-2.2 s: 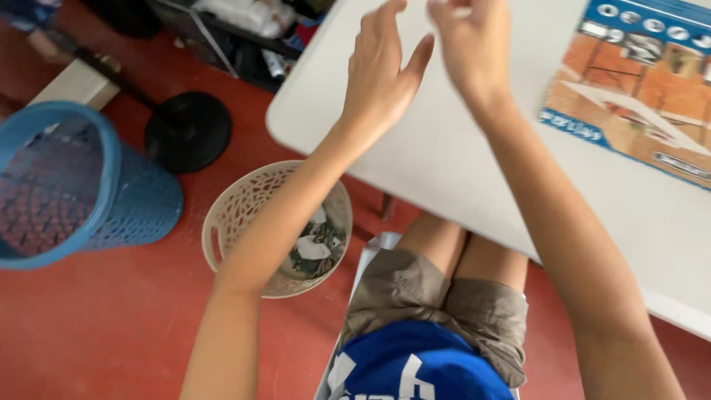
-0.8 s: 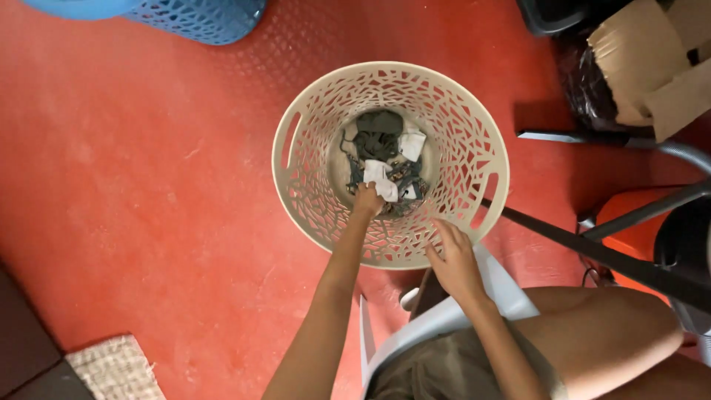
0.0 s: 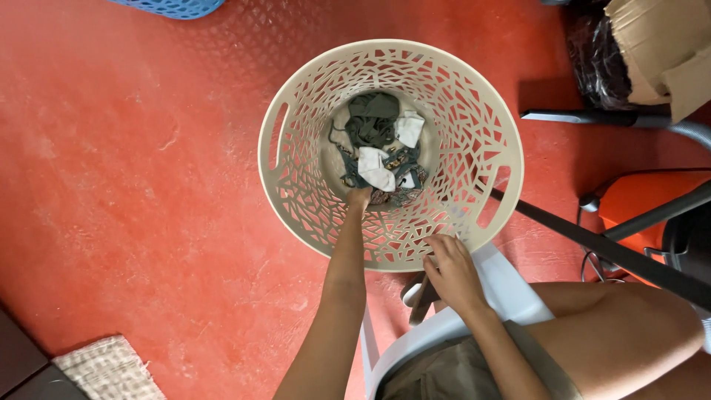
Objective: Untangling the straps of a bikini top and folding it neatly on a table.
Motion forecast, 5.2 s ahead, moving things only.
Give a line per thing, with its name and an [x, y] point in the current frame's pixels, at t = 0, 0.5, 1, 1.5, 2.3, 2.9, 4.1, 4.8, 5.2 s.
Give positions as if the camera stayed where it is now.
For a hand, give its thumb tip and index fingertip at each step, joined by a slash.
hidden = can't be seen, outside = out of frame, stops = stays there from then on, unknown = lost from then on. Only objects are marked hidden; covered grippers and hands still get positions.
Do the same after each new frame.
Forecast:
left hand: [373, 188]/[370, 197] [348, 189]/[355, 161] unknown
right hand: [425, 258]/[423, 241] [428, 266]/[426, 248] outside unknown

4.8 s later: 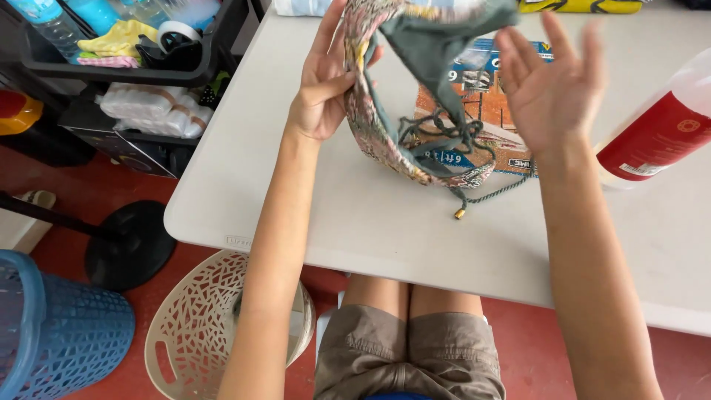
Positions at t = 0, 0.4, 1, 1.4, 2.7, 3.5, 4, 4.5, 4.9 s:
patterned bikini with green lining and straps: [417, 89] [380, 104] [438, 62] [397, 102] [383, 115] [414, 94] [414, 109] [406, 110] [417, 108]
left hand: [360, 76]/[343, 3] [331, 58]/outside [300, 31]/[268, 9] [346, 70]/[332, 68] [335, 88]/[322, 76] [303, 84]/[328, 51] [396, 94]/[387, 85] [457, 129]/[470, 91] [462, 124]/[446, 89]
right hand: [576, 35]/[539, 20] [436, 179]/[432, 154] [604, 28]/[586, 62] [512, 54]/[502, 52] [441, 133]/[447, 108] [486, 98]/[482, 90] [485, 88]/[469, 76] [481, 93]/[464, 81] [492, 90]/[479, 69]

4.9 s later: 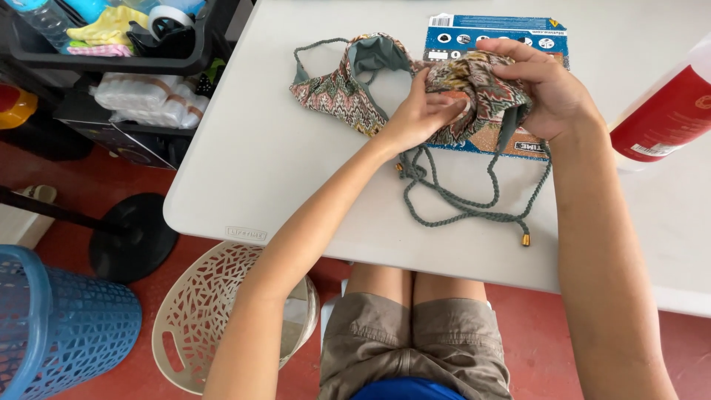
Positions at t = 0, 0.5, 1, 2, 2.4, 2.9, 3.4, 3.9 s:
patterned bikini with green lining and straps: [417, 91] [424, 104] [420, 94] [442, 92] stops
spray bottle with red label: [662, 113] [662, 113] [662, 113] [662, 113] [662, 113] [639, 99] [616, 92] [672, 184]
left hand: [464, 106]/[447, 70] [462, 109]/[462, 72] [430, 103]/[437, 78] [423, 100]/[429, 96] [426, 94]/[433, 92] [422, 91]/[429, 88] [422, 93]/[428, 92] [363, 72]/[372, 64]
right hand: [495, 70]/[481, 47] [490, 76]/[471, 60] [514, 100]/[505, 84] [551, 63]/[549, 47] outside [648, 21]/outside outside [635, 95]/[629, 99]

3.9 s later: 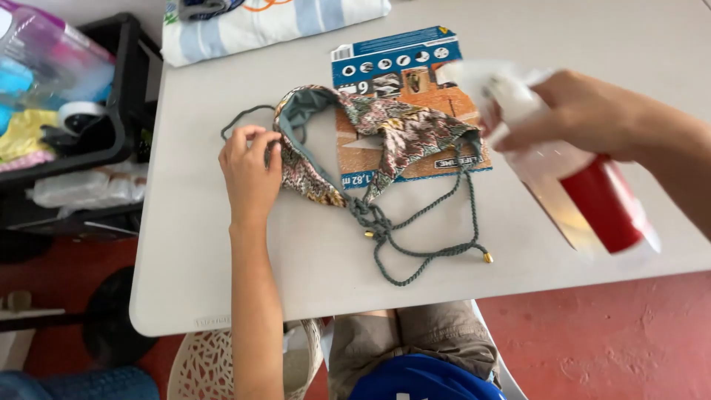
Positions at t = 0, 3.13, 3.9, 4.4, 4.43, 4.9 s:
patterned bikini with green lining and straps: [355, 142] [336, 69] [363, 142] [378, 145] [377, 143] [370, 148]
spray bottle with red label: [572, 178] [540, 84] [540, 84] [551, 90] [552, 91] [559, 95]
left hand: [273, 147]/[278, 139] [291, 8]/outside [283, 129]/[270, 143] [311, 106]/[315, 97] [296, 102]/[303, 91] [272, 138]/[292, 137]
right hand: [499, 143]/[499, 141] [492, 59]/[490, 40] [457, 162]/[475, 153] unknown

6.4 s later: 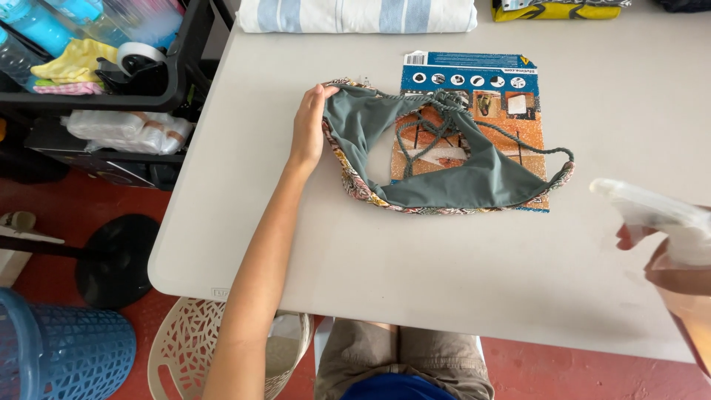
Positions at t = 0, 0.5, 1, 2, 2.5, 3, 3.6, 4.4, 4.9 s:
patterned bikini with green lining and straps: [428, 156] [439, 161] [439, 161] [427, 162] [423, 161] [444, 141] [390, 151] [356, 107] [393, 63]
spray bottle with red label: [645, 244] [683, 244] [581, 225] [634, 208] [654, 202] stops
left hand: [319, 86]/[339, 86] [390, 135]/[393, 127] [396, 95]/[431, 86] [416, 222]/[417, 216] [313, 137]/[342, 133] [261, 101]/[266, 119] [307, 112]/[296, 98] [296, 11]/[297, 16] [289, 2]/[278, 11]

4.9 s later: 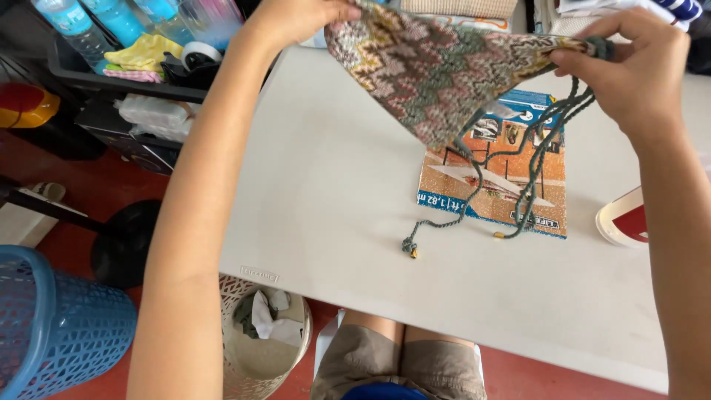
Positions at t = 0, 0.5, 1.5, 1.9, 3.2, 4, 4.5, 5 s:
patterned bikini with green lining and straps: [444, 72] [448, 40] [401, 185] [392, 182] [368, 194] [345, 210] [353, 230] [350, 236]
left hand: [356, 16]/[345, 23] [313, 75]/[327, 64] [313, 194]/[306, 197] [301, 194]/[297, 199] [306, 214]/[291, 208] [383, 248]/[385, 244] [407, 281]/[413, 268] [424, 286]/[419, 275]
right hand: [550, 54]/[577, 42] [557, 45]/[563, 22] [424, 130]/[433, 139] [410, 114]/[414, 122] [389, 163]/[411, 138] [430, 198]/[426, 190] [420, 304]/[423, 267] [534, 281]/[513, 263]

